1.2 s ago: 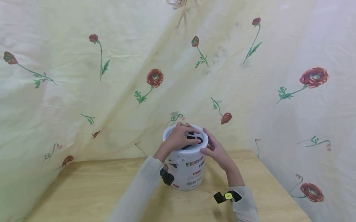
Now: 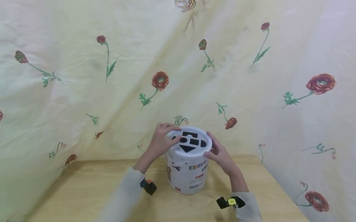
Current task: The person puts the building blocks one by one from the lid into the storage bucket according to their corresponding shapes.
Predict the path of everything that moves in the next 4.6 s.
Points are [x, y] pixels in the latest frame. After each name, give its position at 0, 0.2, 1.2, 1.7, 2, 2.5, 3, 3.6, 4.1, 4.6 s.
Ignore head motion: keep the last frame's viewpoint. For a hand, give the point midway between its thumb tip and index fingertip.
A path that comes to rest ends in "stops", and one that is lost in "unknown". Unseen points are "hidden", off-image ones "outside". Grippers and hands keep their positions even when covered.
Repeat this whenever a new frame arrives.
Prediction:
orange triangular block: [149, 181] [149, 181] [149, 181] [149, 181] [149, 184] [149, 182] [149, 181] [148, 179] [149, 158] [159, 138]
left hand: [187, 134] [174, 140] [155, 175] [154, 181] [154, 181] [150, 181] [149, 180] [149, 177] [149, 158] [158, 138]

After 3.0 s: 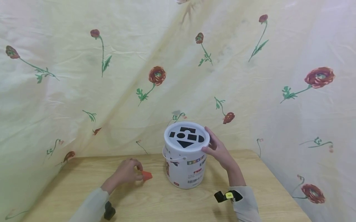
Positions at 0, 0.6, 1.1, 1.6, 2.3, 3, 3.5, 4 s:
orange triangular block: [147, 176] [146, 174] [147, 153] [156, 133] [183, 137] [186, 143] [186, 144] hidden
left hand: [147, 175] [147, 172] [147, 153] [156, 133] [183, 136] [185, 141] [185, 142] [183, 139]

